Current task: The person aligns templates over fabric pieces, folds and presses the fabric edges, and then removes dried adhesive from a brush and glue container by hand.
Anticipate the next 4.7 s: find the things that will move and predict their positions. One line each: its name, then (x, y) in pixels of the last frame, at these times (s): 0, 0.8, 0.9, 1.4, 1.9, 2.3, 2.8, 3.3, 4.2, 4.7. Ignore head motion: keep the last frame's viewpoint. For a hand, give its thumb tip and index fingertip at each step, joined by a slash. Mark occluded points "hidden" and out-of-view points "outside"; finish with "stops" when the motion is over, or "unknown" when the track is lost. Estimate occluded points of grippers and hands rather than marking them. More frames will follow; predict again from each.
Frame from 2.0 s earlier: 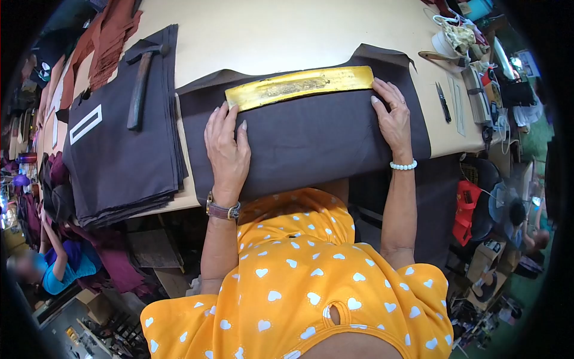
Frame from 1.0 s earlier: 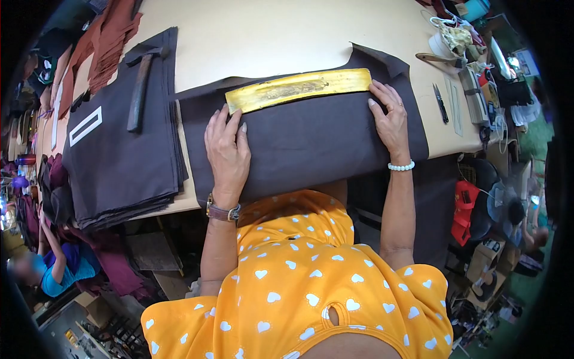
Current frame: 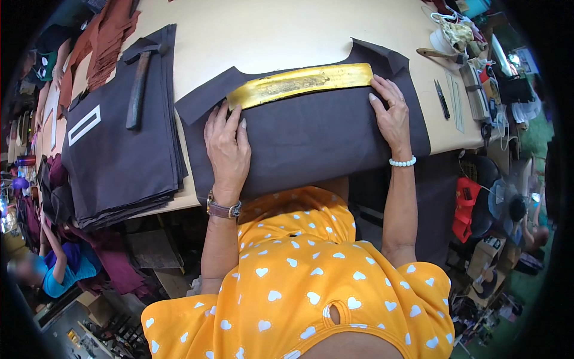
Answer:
yellow ruler template: (299, 83) (300, 82) (297, 82) (296, 82) (296, 82) (297, 82) (300, 81) (316, 80) (313, 79) (298, 80)
white rectangular frame strip: (456, 102) (456, 102) (456, 102) (456, 102) (456, 102) (456, 102) (456, 102) (457, 104) (385, 85) (310, 108)
left hand: (241, 122)/(238, 105) (247, 124)/(240, 105) (248, 124)/(241, 105) (246, 126)/(240, 104) (246, 126)/(240, 104) (246, 126)/(242, 103) (267, 112)/(264, 92) (272, 108)/(269, 92) (254, 87)/(257, 87) (259, 109)/(255, 70)

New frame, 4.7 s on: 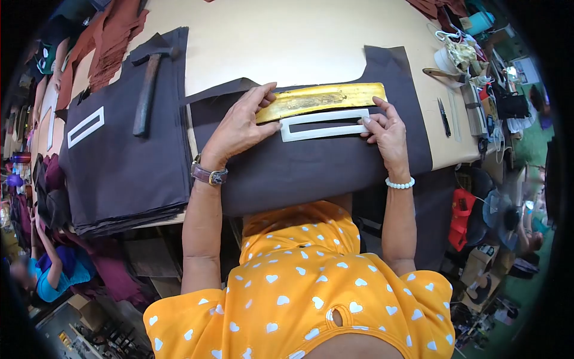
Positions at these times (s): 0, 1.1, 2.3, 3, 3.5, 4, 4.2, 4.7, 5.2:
yellow ruler template: (319, 98) (327, 97) (325, 95) (321, 95) (415, 101) (426, 103) stops
dark brown fabric panel: (314, 157) (314, 157) (314, 157) (314, 157) (314, 157) (320, 146) (293, 154) (157, 174) (111, 151)
white rectangular frame strip: (325, 125) (325, 124) (323, 125) (326, 124) (326, 124) (324, 124) (307, 120) (137, 126) (81, 131)
hammer with worn handle: (147, 92) (147, 92) (147, 92) (147, 92) (147, 92) (147, 92) (147, 92) (147, 92) (159, 79)
left hand: (279, 124)/(275, 84) (282, 128)/(282, 89) (265, 149)/(291, 130) (244, 138)/(238, 113) (236, 132)/(211, 117) (215, 140)/(209, 118) (167, 144)/(152, 121) (70, 168)/(55, 152) (50, 151)/(39, 142)
right hand: (366, 118)/(373, 100) (366, 114)/(373, 108) (353, 127)/(360, 100) (372, 98)/(376, 76) (409, 104)/(418, 105) (407, 97)/(411, 97) (393, 94)/(406, 93) (287, 35)/(294, 27) (157, 82)/(147, 51)

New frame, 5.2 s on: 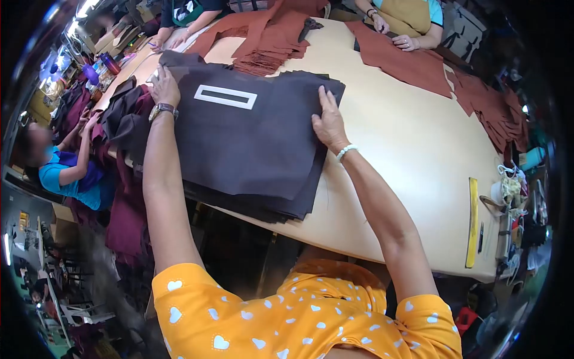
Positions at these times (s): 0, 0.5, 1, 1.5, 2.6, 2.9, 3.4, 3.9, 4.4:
dark brown fabric panel: (242, 135) (252, 145) (256, 140) stops
hammer with worn handle: (316, 111) (328, 110) (339, 109) (282, 137) (386, 141) stops
dark brown fabric panel: (462, 307) (462, 307) (462, 307) (462, 307) (462, 307) (462, 307) (477, 277) (462, 227) (423, 153)
left hand: (170, 83)/(164, 66) (262, 97)/(250, 84) (275, 107)/(251, 85) (272, 110)/(253, 84) (264, 104)/(248, 83) unknown
right hand: (317, 114)/(324, 86) (330, 115)/(332, 100) (332, 99)/(348, 87) (277, 155)/(273, 126) (450, 290)/(459, 288) (433, 304)/(442, 300) (483, 277)/(488, 266) (474, 222)/(469, 211) (483, 154)/(483, 147)

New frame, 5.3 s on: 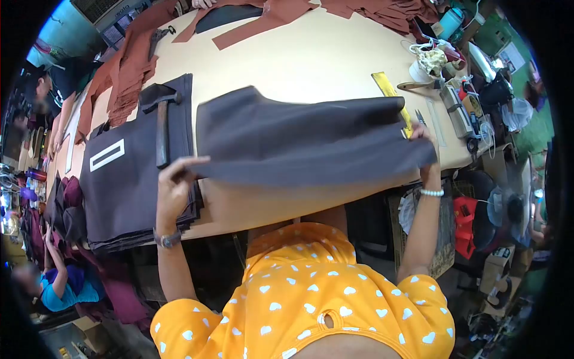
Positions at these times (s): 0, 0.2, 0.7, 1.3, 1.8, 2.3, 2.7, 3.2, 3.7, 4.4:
dark brown fabric panel: (309, 144) (305, 143) (289, 105) (274, 151) (280, 178) (279, 190) (280, 194) (277, 199) (275, 206) (260, 192)
left hand: (192, 174)/(204, 160) (165, 133)/(168, 119) (191, 69)/(199, 68) (257, 75)/(263, 72) (269, 107)/(275, 100) (272, 128)/(278, 116) (273, 132)/(281, 123) (266, 136)/(260, 113) (257, 143)/(259, 126) (201, 123)/(202, 113)
right hand: (414, 134)/(410, 134) (429, 105)/(422, 97) (386, 66)/(392, 63) (284, 100)/(290, 88) (279, 92)/(281, 74) (290, 119)/(292, 99) (292, 127)/(295, 117) (284, 129)/(286, 126) (274, 135)/(279, 130) (312, 146)/(325, 137)

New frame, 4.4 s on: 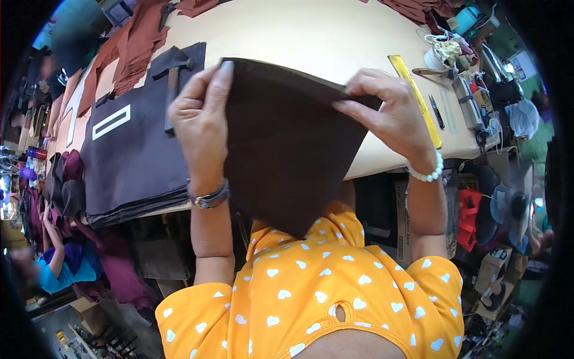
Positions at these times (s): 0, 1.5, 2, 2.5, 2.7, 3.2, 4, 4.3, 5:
dark brown fabric panel: (287, 144) (278, 129) outside (294, 67) (298, 84) (298, 105) (300, 100) stops
left hand: (227, 70)/(228, 62) (224, 28)/(226, 29) unknown
right hand: (340, 105)/(352, 98) (370, 76)/(365, 65) unknown

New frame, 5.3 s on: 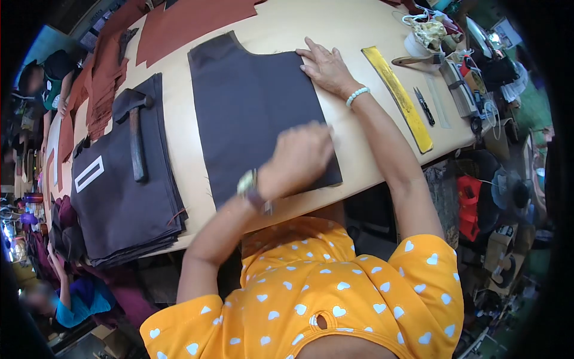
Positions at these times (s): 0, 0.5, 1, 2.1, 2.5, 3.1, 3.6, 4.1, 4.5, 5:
dark brown fabric panel: (258, 117) (274, 124) (274, 128) (261, 179) (262, 181) (262, 179) (264, 181) (272, 180) (264, 180) (264, 181)
black thread snips: (424, 107) (424, 107) (423, 98) (316, 113) (316, 115) (318, 115) (338, 107) (394, 116) (388, 123) (435, 98)
left hand: (330, 145)/(326, 138) (297, 60)/(283, 46) (296, 63)/(278, 49) (301, 109)/(306, 107) (302, 109)/(307, 109) (303, 110)/(307, 109) (301, 110)/(305, 110) (302, 110)/(306, 111) (295, 108)/(296, 106) (295, 109)/(297, 108)
right hand: (304, 67)/(305, 40) (329, 61)/(342, 37) (420, 101)/(422, 98) (317, 113)/(317, 97) (317, 113)/(317, 97) (317, 112)/(316, 97) (333, 103)/(332, 93) (396, 117)/(388, 112) (393, 122)/(380, 121) (432, 104)/(430, 99)

